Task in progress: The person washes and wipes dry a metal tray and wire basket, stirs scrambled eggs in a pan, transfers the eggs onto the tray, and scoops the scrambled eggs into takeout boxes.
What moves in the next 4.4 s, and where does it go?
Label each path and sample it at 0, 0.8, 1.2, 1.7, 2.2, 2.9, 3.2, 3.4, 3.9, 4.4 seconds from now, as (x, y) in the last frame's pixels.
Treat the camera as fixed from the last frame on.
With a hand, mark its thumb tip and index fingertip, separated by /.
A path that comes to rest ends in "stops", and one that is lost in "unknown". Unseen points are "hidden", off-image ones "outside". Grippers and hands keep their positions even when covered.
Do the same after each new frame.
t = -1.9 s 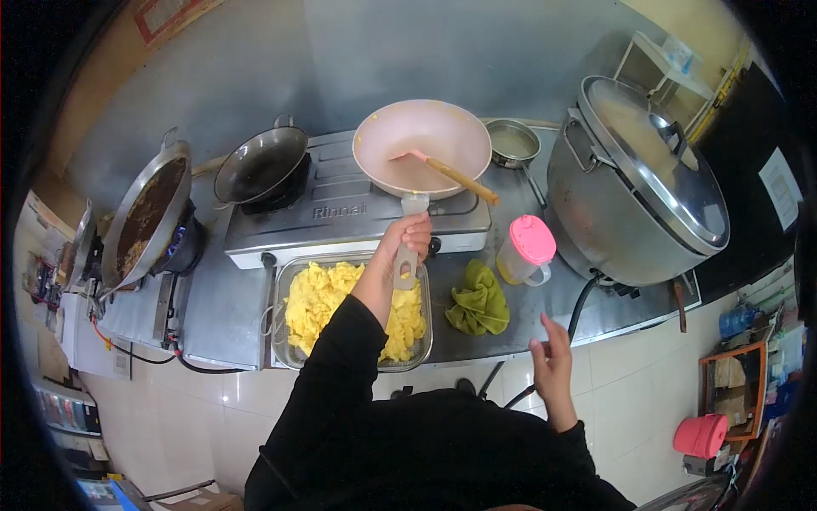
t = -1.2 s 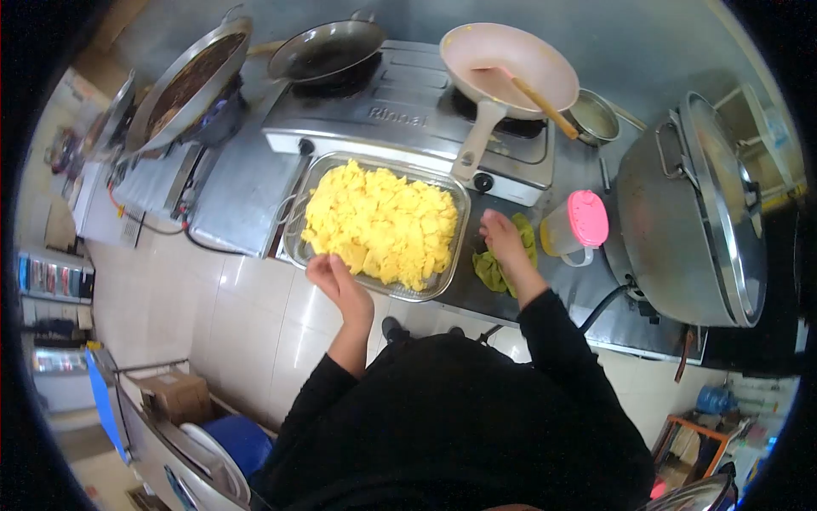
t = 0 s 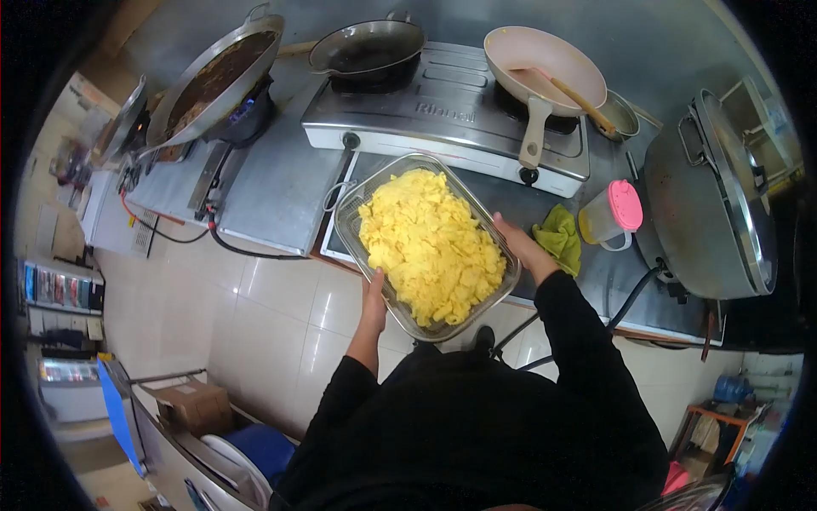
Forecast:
metal tray with wire basket of scrambled eggs: (426, 247) (419, 391) outside hidden hidden hidden hidden hidden hidden hidden
left hand: (378, 271)/(379, 265) (333, 330)/(361, 307) (245, 483)/(274, 471) unknown
right hand: (496, 214)/(486, 227) (494, 406)/(493, 388) outside unknown

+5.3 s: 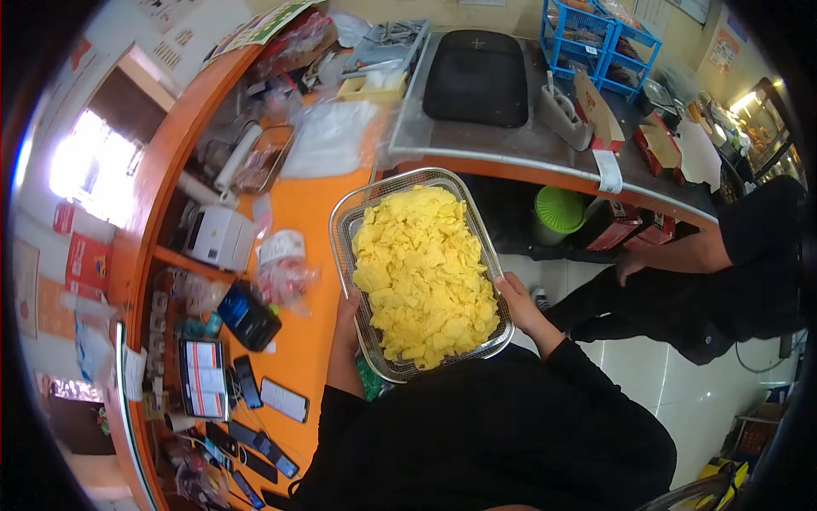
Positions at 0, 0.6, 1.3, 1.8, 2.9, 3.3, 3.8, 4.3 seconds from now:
metal tray with wire basket of scrambled eggs: (421, 273) (433, 176) (407, 148) (415, 149) (449, 120) (450, 81) (451, 82) (447, 68)
black mesh food cover: (476, 78) (476, 78) (476, 78) (438, 51) (429, 20) (429, 15) (429, 15) (437, 10)
left hand: (352, 286)/(359, 274) (382, 157)/(391, 169) (364, 138)/(374, 147) (372, 144)/(380, 155) (405, 103)/(410, 115) (410, 87)/(400, 95) (443, 94)/(460, 102) (446, 76)/(463, 85)
right hand: (497, 277)/(492, 286) (486, 172)/(486, 185) (476, 95)/(469, 107) (467, 77)/(465, 79) (467, 5)/(455, 10) outside outside (518, 26)/(521, 31)

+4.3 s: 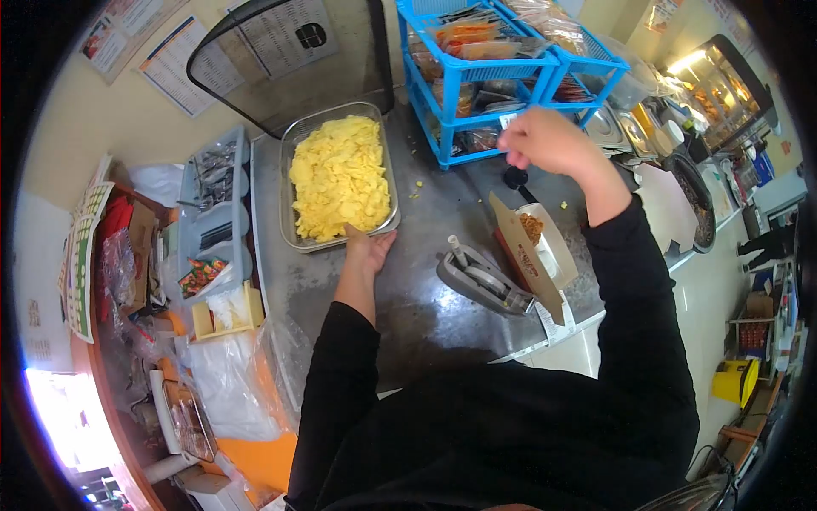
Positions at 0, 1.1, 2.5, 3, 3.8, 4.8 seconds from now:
black serving spoon: (520, 184) (462, 169) (378, 198) (376, 173) (643, 222) (625, 175)
left hand: (344, 218)/(375, 216) (325, 267)/(350, 265) (343, 304)/(349, 297) (354, 335)/(354, 319) (404, 329)/(391, 316) (323, 360)/(320, 347)
right hand: (509, 141)/(510, 150) (479, 171)/(483, 163) (364, 221)/(378, 199) (360, 178)/(387, 178) (671, 231)/(666, 231) (656, 204)/(646, 194)

